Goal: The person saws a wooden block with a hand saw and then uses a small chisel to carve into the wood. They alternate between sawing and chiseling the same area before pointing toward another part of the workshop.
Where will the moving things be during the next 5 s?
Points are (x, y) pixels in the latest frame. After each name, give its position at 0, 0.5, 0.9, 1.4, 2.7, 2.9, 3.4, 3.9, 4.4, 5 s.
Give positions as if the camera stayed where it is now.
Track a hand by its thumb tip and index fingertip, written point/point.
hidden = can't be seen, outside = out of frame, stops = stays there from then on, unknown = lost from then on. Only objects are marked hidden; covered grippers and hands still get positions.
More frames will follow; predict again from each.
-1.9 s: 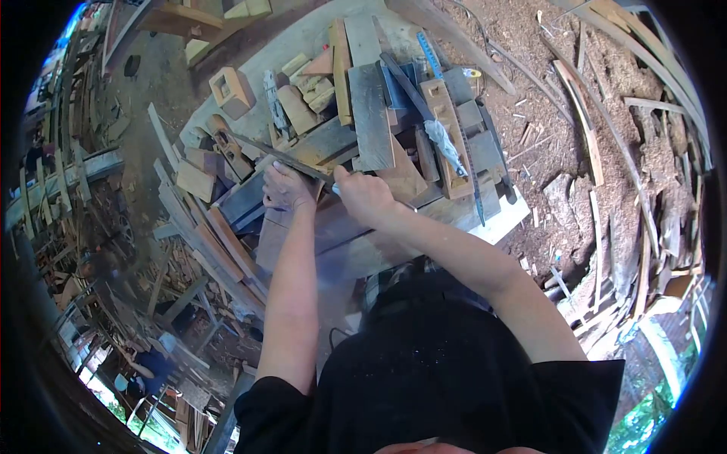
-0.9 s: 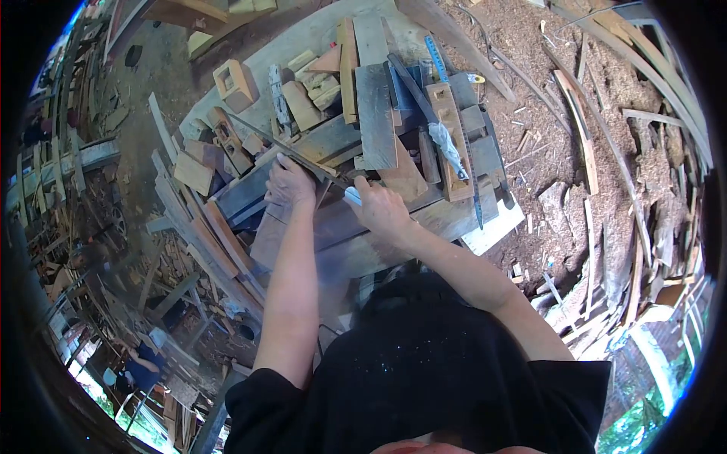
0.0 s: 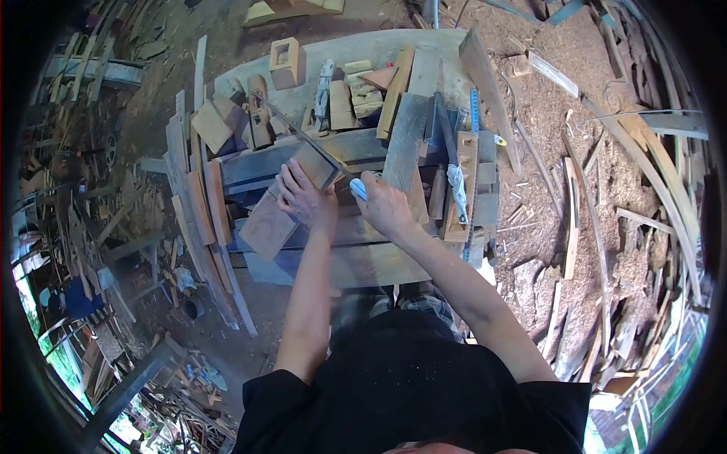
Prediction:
narrow hand saw with light blue handle: (329, 159) (333, 166) (337, 165) (358, 186) (352, 180) (356, 187) (350, 179) (345, 172) (347, 173) (366, 197)
left hand: (328, 184)/(291, 158) (335, 192)/(306, 156) (326, 170)/(307, 150) (311, 149)/(308, 158) (310, 150)/(308, 160) (312, 149)/(310, 158) (310, 148)/(308, 157) (309, 148)/(306, 156) (312, 150)/(312, 159) (313, 145)/(313, 154)
right hand: (357, 193)/(368, 185) (363, 218)/(376, 209) (361, 215)/(378, 206) (391, 245)/(402, 236) (390, 246)/(396, 234) (391, 246)/(395, 232) (389, 243)/(394, 229) (385, 234)/(388, 223) (379, 232)/(386, 214) (403, 259)/(411, 246)

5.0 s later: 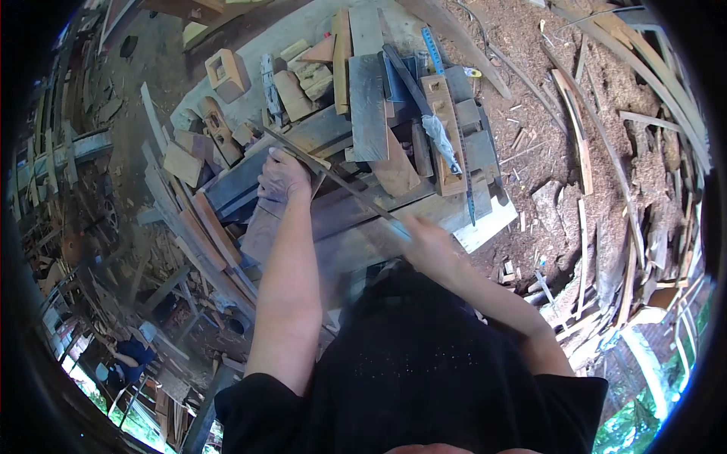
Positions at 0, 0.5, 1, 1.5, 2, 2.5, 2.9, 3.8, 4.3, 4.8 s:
narrow hand saw with light blue handle: (341, 183) (352, 189) (354, 189) (363, 194) (360, 192) (358, 189) (338, 176) (309, 163) (317, 158) (336, 183)
left hand: (275, 148)/(280, 155) (274, 148)/(278, 153) (270, 149)/(277, 156) (270, 149)/(275, 154) (269, 150)/(277, 159) (267, 151)/(274, 160) (267, 150)/(275, 157) (265, 150)/(270, 152) (265, 150)/(267, 154) (261, 154)/(271, 150)
right hand: (398, 234)/(403, 218) (407, 239)/(412, 223) (415, 241)/(417, 229) (419, 242)/(418, 223) (418, 239)/(420, 227) (417, 237)/(414, 217) (396, 223)/(396, 206) (371, 204)/(371, 190) (371, 188)/(372, 172) (395, 226)/(397, 209)

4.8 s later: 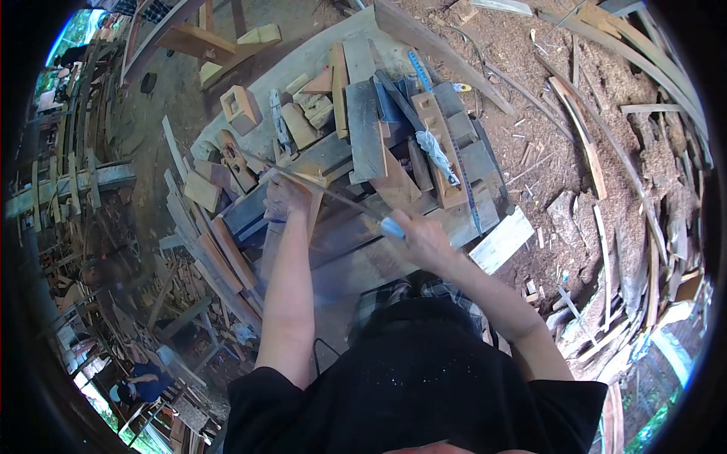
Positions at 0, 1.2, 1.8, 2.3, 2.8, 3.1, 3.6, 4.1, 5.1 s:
narrow hand saw with light blue handle: (335, 196) (358, 195) (363, 185) (364, 187) (353, 202) (345, 203) (339, 200) (353, 192) (363, 208)
long reddish-brown wooden block: (282, 227) (285, 231) (282, 233) (287, 242) (284, 235) (283, 237) (281, 237) (289, 237) (287, 243)
left hand: (273, 180)/(283, 176) (323, 214)/(281, 176) (314, 205)/(271, 180) (324, 214)/(289, 188) (297, 190)/(267, 184) (270, 181)/(273, 191) (274, 176)/(278, 187) (321, 203)/(280, 188) (322, 208)/(273, 187)
right hand: (393, 234)/(394, 218) (413, 249)/(421, 233) (416, 240)/(424, 228) (416, 246)/(426, 234) (411, 249)/(419, 236) (410, 245)/(415, 227) (402, 242)/(408, 227) (409, 231)/(416, 216) (415, 247)/(424, 233)

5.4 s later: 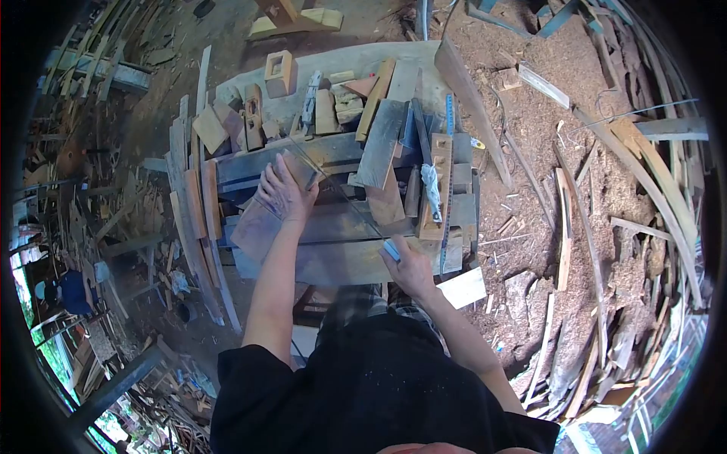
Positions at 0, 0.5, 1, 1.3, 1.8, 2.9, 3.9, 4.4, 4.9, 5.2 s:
narrow hand saw with light blue handle: (352, 203) (365, 197) (368, 199) (368, 197) (357, 197) (342, 189) (340, 189) (328, 167) (325, 161) (333, 180)
left hand: (313, 183)/(278, 154) (308, 188)/(276, 154) (299, 189)/(265, 152) (316, 197)/(294, 151) (306, 160)/(292, 155) (296, 149)/(293, 155) stops
right hand: (384, 253)/(396, 246) (395, 258)/(407, 248) (399, 256)/(411, 247) (401, 255)/(411, 243) (387, 255)/(399, 246) (366, 240)/(378, 231) (367, 238)/(377, 229) (357, 220)/(367, 211) (352, 216)/(362, 212) (363, 232)/(373, 226)

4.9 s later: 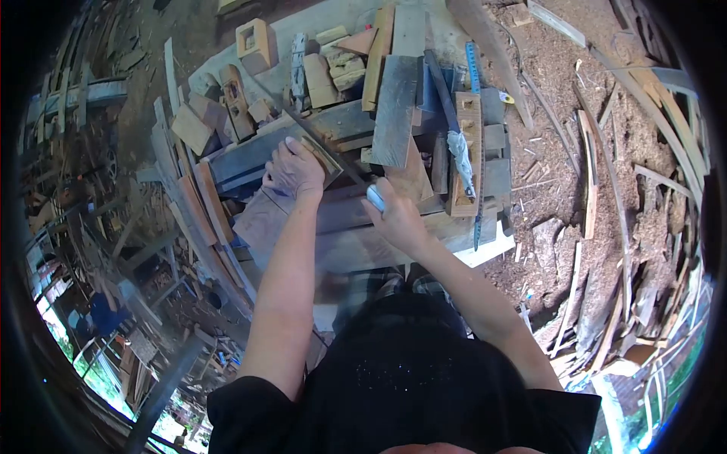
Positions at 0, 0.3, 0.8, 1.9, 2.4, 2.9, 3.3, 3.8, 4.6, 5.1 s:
narrow hand saw with light blue handle: (329, 148) (344, 167) (328, 147) (363, 180) (326, 149) (311, 140) (324, 149) (332, 163) stops
right hand: (373, 210)/(385, 202) (389, 225)/(400, 216) (368, 203)/(375, 188) (403, 235)/(416, 224) (374, 210)/(387, 205) (362, 198)/(376, 195) (378, 211)/(388, 197) (384, 222)/(389, 207) (378, 214)/(381, 199) (383, 218)/(387, 200)

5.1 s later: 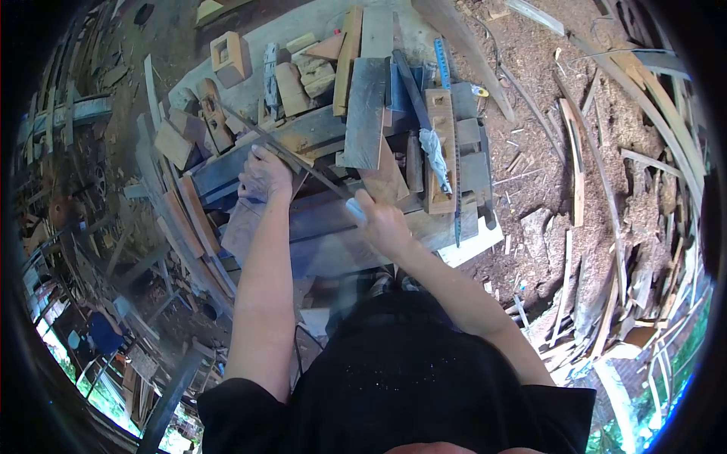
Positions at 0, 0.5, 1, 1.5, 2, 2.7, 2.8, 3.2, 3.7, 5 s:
narrow hand saw with light blue handle: (307, 168) (311, 170) (341, 190) (344, 192) (326, 175) (298, 158) (332, 174) (331, 181) (374, 184) (315, 171)
right hand: (359, 220)/(362, 202) (375, 231)/(378, 217) (398, 247)/(403, 233) (403, 249)/(407, 235) (382, 226)/(389, 214) (357, 209)/(362, 198) (389, 233)/(396, 222) (378, 219)/(387, 205) (419, 259)/(433, 253) (371, 222)/(373, 208)

